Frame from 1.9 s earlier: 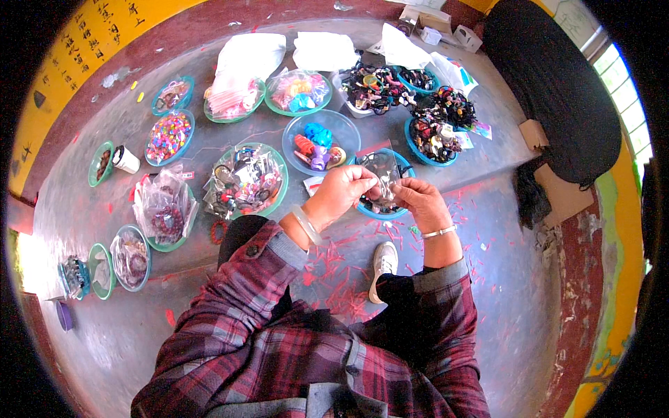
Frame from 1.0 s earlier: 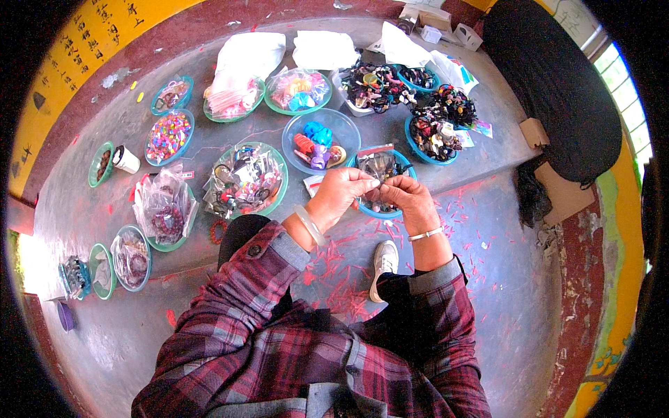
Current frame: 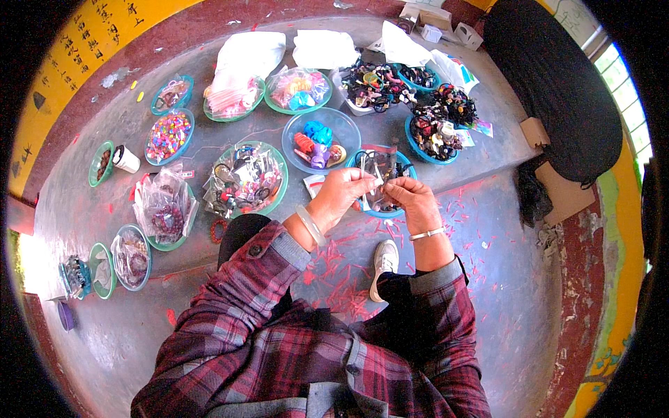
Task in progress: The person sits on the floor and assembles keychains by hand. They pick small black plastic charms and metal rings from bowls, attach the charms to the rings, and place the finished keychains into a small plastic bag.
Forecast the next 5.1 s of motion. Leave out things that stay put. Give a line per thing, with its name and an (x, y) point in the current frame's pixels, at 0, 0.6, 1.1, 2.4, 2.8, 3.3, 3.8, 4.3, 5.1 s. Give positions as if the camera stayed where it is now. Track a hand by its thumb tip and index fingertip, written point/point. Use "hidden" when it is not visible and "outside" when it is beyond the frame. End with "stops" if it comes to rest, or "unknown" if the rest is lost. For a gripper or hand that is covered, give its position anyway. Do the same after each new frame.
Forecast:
small clear zip bag with red strip: (379, 171) (378, 171) (380, 167) (375, 173) (381, 184) (379, 193) (383, 190) (381, 188) (350, 176)
left hand: (376, 181)/(377, 185) (375, 181)/(375, 185) (382, 179)/(386, 185) (368, 173)/(374, 175) (378, 187)/(381, 189) (379, 194)/(383, 193) (378, 201)/(384, 199) (376, 197)/(382, 192) (357, 176)/(358, 177)
right hand: (389, 184)/(388, 186) (390, 184)/(388, 186) (389, 188)/(395, 187) (390, 185)/(390, 183) (391, 188)/(393, 175) (388, 196)/(387, 186) (388, 196)/(386, 191) (383, 200)/(377, 186) (371, 200)/(364, 167)

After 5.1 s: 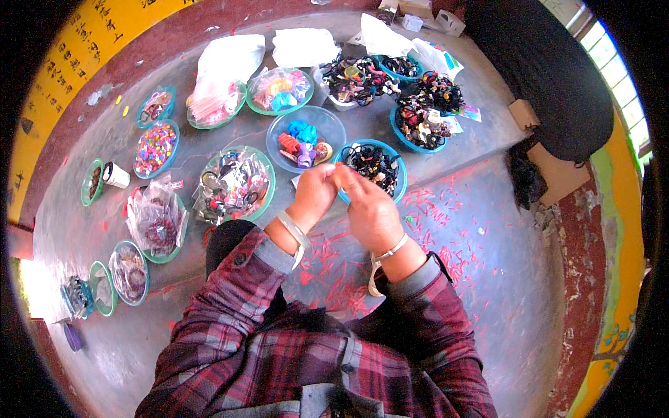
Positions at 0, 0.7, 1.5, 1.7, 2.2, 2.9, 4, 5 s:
small clear zip bag with red strip: (334, 173) (307, 142) (327, 145) (328, 146) (331, 147) (332, 148) (356, 174) (348, 171)
black elastic loop with charm: hidden hidden hidden (374, 163) (389, 151) (391, 163) (377, 181) (382, 181)
left hand: (342, 173)/(344, 174) (309, 139)/(320, 140) (325, 144)/(336, 147) (326, 145)/(337, 148) (327, 145)/(337, 146) (330, 146)/(338, 148) (358, 171)/(368, 172) (354, 166)/(364, 166)
right hand: (357, 197)/(347, 164) (366, 183)/(362, 180) (364, 179)/(363, 175) (367, 170)/(370, 166) (392, 147)/(391, 150) (394, 152)/(389, 150) (381, 179)/(385, 172) (387, 180)/(388, 173)

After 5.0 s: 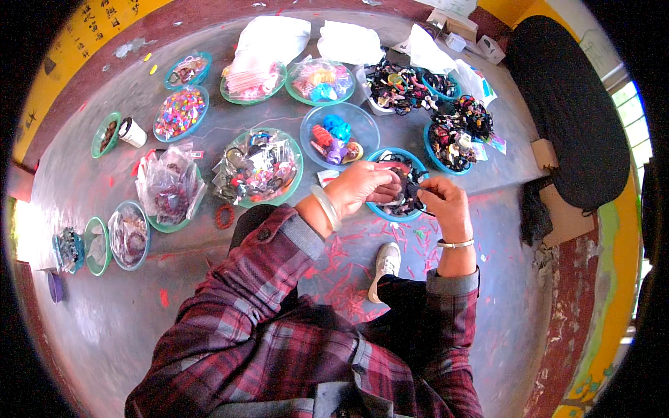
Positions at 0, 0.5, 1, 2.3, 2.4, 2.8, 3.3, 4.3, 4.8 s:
small clear zip bag with red strip: (387, 179) (397, 190) (400, 195) (401, 202) (400, 200) (399, 192) (398, 191) (400, 196) (399, 197)
black elastic loop with charm: (415, 194) (418, 190) (417, 198) (408, 201) (407, 200) (410, 192) (407, 193) (400, 202) (398, 203)
left hand: (394, 176)/(402, 177) (399, 191)/(402, 192) (399, 195)/(404, 195) (404, 196)/(406, 200) (402, 193)/(406, 196) (397, 179)/(405, 187) (395, 176)/(403, 181) (398, 187)/(401, 191) (396, 185)/(402, 190)
right hand: (420, 195)/(422, 188) (423, 188)/(425, 180) (420, 191)/(421, 184) (414, 203)/(411, 196) (413, 202)/(409, 194) (417, 194)/(418, 181) (411, 194)/(414, 188) (412, 195)/(412, 192) (416, 206)/(410, 193)

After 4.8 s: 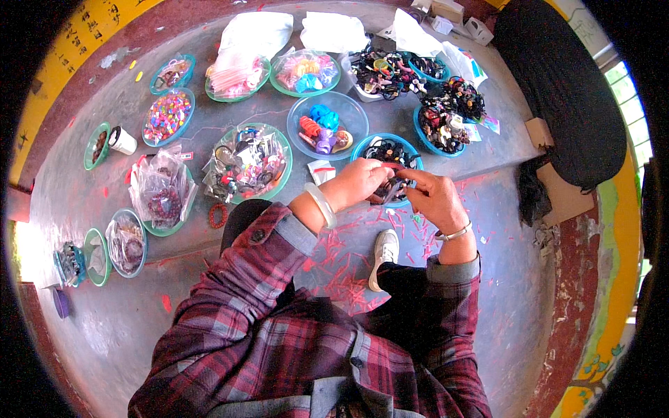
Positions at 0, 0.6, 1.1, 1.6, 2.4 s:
small clear zip bag with red strip: (390, 182) (389, 182) (392, 172) (393, 166) (391, 163)
black elastic loop with charm: (390, 188) (387, 189) (394, 176) (394, 172) (392, 170)
left hand: (386, 170)/(393, 175) (389, 168)/(401, 174) (391, 155)/(404, 157) (385, 156)/(394, 160) (384, 151)/(397, 153)
right hand: (408, 191)/(401, 177) (399, 190)/(397, 182) (404, 169)/(403, 167) (412, 164)/(409, 165) (412, 164)/(408, 167)

